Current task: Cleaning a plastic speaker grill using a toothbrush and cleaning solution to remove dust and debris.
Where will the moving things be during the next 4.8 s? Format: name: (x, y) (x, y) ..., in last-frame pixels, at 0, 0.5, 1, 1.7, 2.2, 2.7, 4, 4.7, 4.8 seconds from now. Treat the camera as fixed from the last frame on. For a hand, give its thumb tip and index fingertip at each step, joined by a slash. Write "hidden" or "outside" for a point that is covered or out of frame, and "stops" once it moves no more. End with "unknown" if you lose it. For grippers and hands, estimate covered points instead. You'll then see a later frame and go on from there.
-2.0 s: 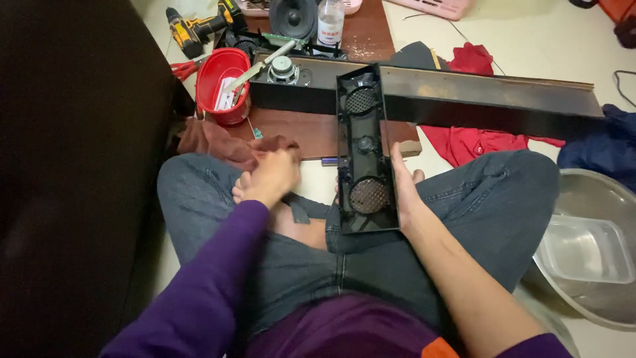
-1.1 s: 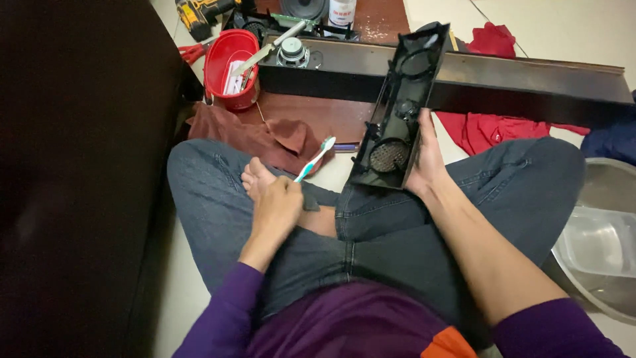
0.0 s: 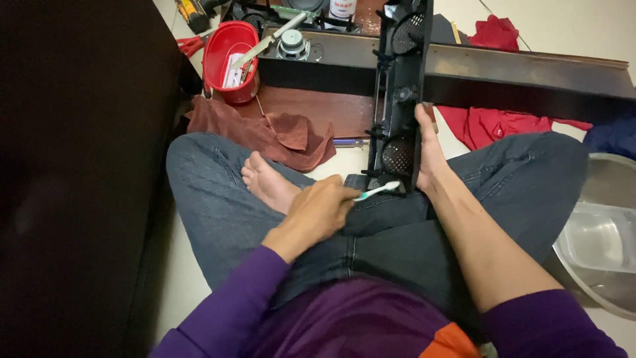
black plastic speaker grill: (400, 97) (405, 107) (398, 109) (396, 109) (390, 109) (390, 111) (383, 112) stops
white and teal toothbrush: (366, 195) (341, 177) (351, 193) (349, 193) (338, 193) (321, 190) (372, 193) (340, 191) (355, 197)
left hand: (349, 203)/(360, 202) (326, 186)/(335, 183) (331, 199)/(345, 191) (334, 204)/(341, 197) (323, 204)/(330, 198) (312, 201)/(317, 199) (351, 201)/(366, 194) (334, 207)/(343, 196) (340, 212)/(349, 203)
right hand: (418, 108)/(390, 115) (423, 105)/(384, 108) (401, 92)/(397, 129) (407, 98)/(414, 141) (404, 97)/(411, 140) (408, 113)/(374, 121) (408, 110)/(429, 153) (406, 110)/(431, 155) (414, 116)/(431, 159)

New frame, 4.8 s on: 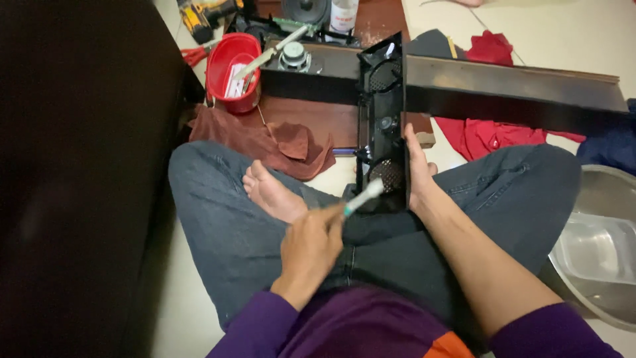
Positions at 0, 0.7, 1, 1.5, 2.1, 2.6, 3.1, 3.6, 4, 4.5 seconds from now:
black plastic speaker grill: (383, 125) (384, 123) (380, 124) (381, 120) (382, 122) (379, 125) (369, 156) (365, 163) stops
white and teal toothbrush: (354, 205) (355, 211) (342, 213) (342, 212) (347, 211) (360, 212) (333, 166) (311, 149) (316, 152) (320, 150)
left hand: (339, 220)/(348, 211) (343, 218)/(348, 214) (333, 215)/(337, 218) (334, 213)/(334, 212) (335, 219)/(338, 224) (347, 221)/(345, 226) (316, 173)/(324, 176) (306, 158)/(313, 156) (307, 157)/(311, 158) (308, 154)/(310, 159)
right hand: (412, 127)/(428, 169) (405, 118)/(428, 162) (399, 114)/(423, 159) (402, 125)/(432, 165) (402, 120)/(429, 165) (394, 110)/(427, 159) (375, 130)/(386, 155) (430, 168)/(384, 157) (425, 153)/(378, 150) (415, 142)/(367, 150)

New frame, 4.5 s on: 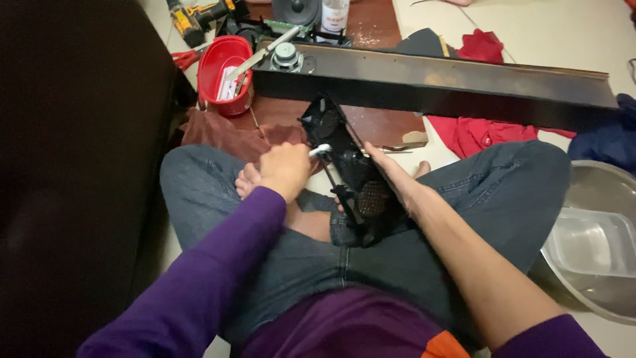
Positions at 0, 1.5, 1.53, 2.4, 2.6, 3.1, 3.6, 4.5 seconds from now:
black plastic speaker grill: (351, 167) (376, 186) (377, 187) (373, 195) (374, 188) (367, 195) (367, 196) (360, 172)
white and teal toothbrush: (311, 153) (290, 143) (293, 140) (286, 150) (282, 151) (276, 155) (276, 159) (322, 165)
left hand: (299, 157)/(301, 162) (282, 148)/(288, 143) (284, 146)/(289, 141) (276, 145)/(278, 147) (273, 148)/(272, 147) (269, 150)/(264, 146) (268, 152)/(263, 146) (306, 179)/(309, 180)
right hand: (405, 144)/(357, 152) (420, 154)/(361, 203) (415, 155)/(361, 204) (396, 163)/(359, 212) (421, 160)/(358, 213) (419, 154)/(355, 223) (398, 165)/(354, 218) (397, 157)/(346, 160)

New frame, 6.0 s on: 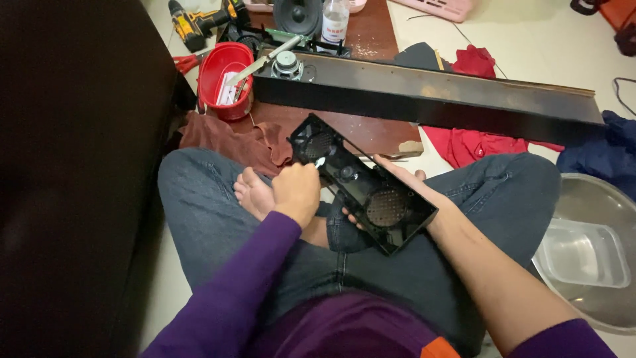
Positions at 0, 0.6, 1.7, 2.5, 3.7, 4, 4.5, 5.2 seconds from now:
black plastic speaker grill: (357, 181) (359, 183) (355, 183) (359, 182) (353, 188) (356, 183) (358, 178) (362, 160)
white and teal toothbrush: (315, 166) (318, 165) (316, 168) (343, 169) (325, 150) (357, 167) (343, 165) (356, 184)
left hand: (309, 180)/(309, 181) (310, 175)/(308, 176) (310, 181)/(306, 182) (336, 180)/(337, 176) (319, 170)/(324, 163) (349, 184)/(352, 182) (332, 182)/(345, 177) (340, 206)/(354, 198)
right hand: (401, 155)/(348, 192) (406, 172)/(344, 191) (387, 162)/(339, 192) (373, 161)/(336, 196) (366, 164)/(334, 204) (372, 165)/(340, 199) (385, 156)/(349, 172) (419, 163)/(383, 168)

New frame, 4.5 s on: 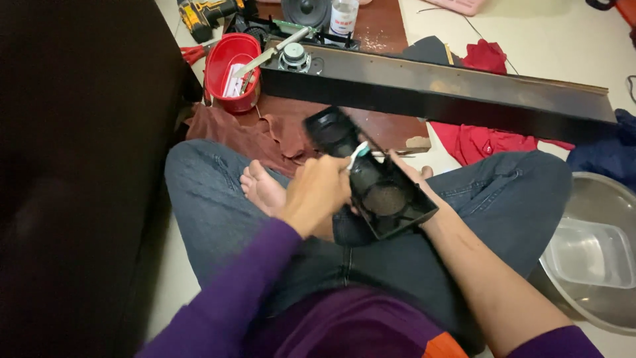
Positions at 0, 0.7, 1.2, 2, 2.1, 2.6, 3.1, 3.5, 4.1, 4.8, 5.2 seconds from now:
black plastic speaker grill: (366, 173) (371, 154) (370, 156) (367, 159) (366, 159) (362, 168) stops
white and teal toothbrush: (353, 159) (365, 179) (377, 181) (357, 179) (360, 180) (356, 184) (352, 171) (354, 171) (354, 164) (354, 161) (352, 158)
left hand: (341, 176)/(354, 171) (348, 200)/(363, 192) (367, 207)/(374, 197) (353, 196)/(351, 190) (365, 200)/(364, 198) (355, 199)/(358, 210) (353, 187)/(354, 191) (366, 193)/(363, 194) (358, 180)/(358, 176) (354, 183)/(356, 181) (354, 181)/(350, 177)
right hand: (395, 151)/(358, 166) (429, 159)/(392, 163) (387, 155)/(409, 176) (388, 157)/(420, 170) (382, 156)/(419, 167) (372, 151)/(423, 167) (373, 152)/(428, 169) (372, 152)/(426, 167) (374, 151)/(424, 167) (372, 153)/(423, 166) (376, 153)/(428, 169)

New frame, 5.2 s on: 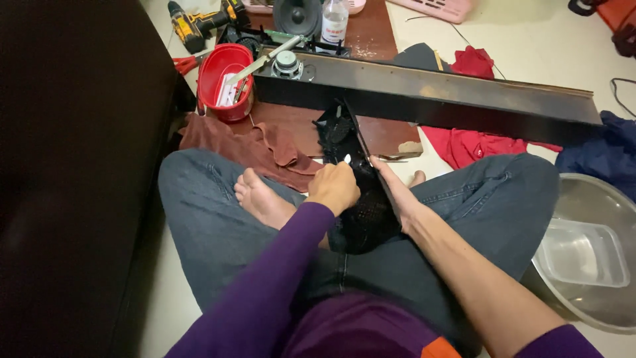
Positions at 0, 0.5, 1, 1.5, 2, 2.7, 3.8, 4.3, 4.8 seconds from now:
black plastic speaker grill: (356, 175) (358, 176) (357, 175) (355, 176) (358, 178) (356, 177) (359, 191) stops
white and teal toothbrush: (345, 163) (347, 170) (355, 168) (350, 163) (353, 166) (350, 176) (311, 168) (319, 170) (311, 164)
left hand: (347, 186)/(343, 182) (351, 195)/(347, 192) (357, 187)/(355, 186) (349, 189)/(352, 181) (352, 185)/(356, 184) (351, 189)/(351, 190) (293, 164)/(302, 170) (300, 168)/(314, 170) (292, 168)/(306, 167)
right hand: (368, 158)/(419, 172) (367, 155)/(413, 173) (371, 152)/(418, 168) (368, 155)/(417, 166) (363, 155)/(412, 166) (411, 176)/(369, 163) (368, 169)/(337, 200) stops

